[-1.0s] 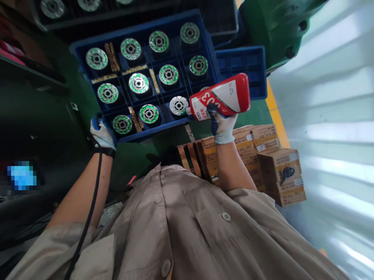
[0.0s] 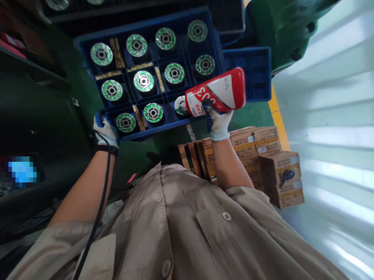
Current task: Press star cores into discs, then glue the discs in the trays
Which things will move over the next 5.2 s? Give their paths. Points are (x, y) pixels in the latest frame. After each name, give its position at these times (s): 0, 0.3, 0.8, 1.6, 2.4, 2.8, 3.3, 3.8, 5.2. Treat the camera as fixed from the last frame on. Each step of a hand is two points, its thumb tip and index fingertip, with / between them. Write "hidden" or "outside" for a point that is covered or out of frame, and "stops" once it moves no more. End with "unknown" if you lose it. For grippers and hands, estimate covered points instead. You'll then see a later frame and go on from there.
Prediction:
red and white glue bottle: (214, 93) (215, 89) (217, 84) (227, 81) (231, 87) (233, 91) (259, 96) (265, 94) (255, 91)
right hand: (202, 104)/(217, 92) (203, 99)/(218, 89) (203, 92)/(220, 82) (213, 91)/(228, 83) unknown

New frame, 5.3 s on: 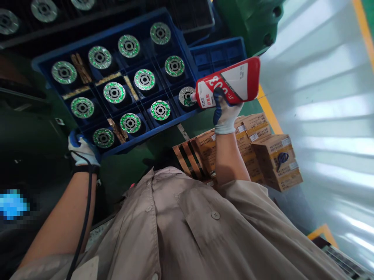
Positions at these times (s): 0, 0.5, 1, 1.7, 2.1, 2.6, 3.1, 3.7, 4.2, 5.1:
red and white glue bottle: (227, 84) (226, 80) (227, 76) (233, 73) (238, 73) (242, 77) (242, 82) (246, 94) (205, 114) (18, 55)
right hand: (216, 94)/(228, 85) (213, 89)/(226, 81) (215, 84)/(227, 78) (219, 82)/(231, 76) (224, 80)/(235, 74) (227, 86)/(239, 81) (229, 92)/(242, 86) (246, 93)/(245, 88) (211, 109)/(205, 103) (1, 42)/(13, 31)

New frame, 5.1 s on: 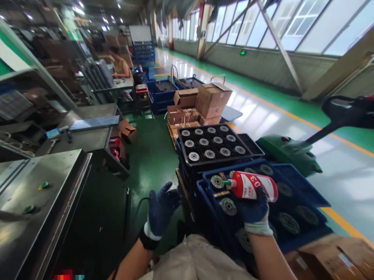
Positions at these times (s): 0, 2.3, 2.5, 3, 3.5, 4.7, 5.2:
red and white glue bottle: (252, 187) (197, 116) (198, 121) (202, 125) (200, 123) hidden hidden
left hand: (151, 188)/(167, 183) (211, 90)/(212, 93) (223, 95)/(225, 99) (236, 123)/(242, 125) (240, 137)/(248, 143) stops
right hand: (256, 184)/(249, 177) (196, 116)/(201, 115) (196, 121)/(202, 120) (202, 124)/(205, 128) (201, 121)/(200, 127) unknown

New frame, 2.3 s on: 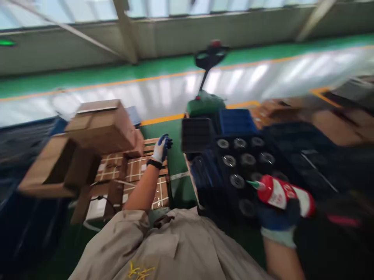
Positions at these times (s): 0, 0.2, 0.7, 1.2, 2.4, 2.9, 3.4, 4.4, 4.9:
red and white glue bottle: (285, 196) (288, 196) (281, 187) (267, 187) hidden hidden (290, 152) (288, 146) (292, 145)
left hand: (168, 135)/(169, 135) (192, 124)/(191, 124) (228, 130)/(229, 126) (244, 135)/(248, 131) stops
right hand: (295, 199)/(287, 187) (296, 201)/(288, 187) (286, 187)/(285, 183) (270, 186)/(273, 190) unknown

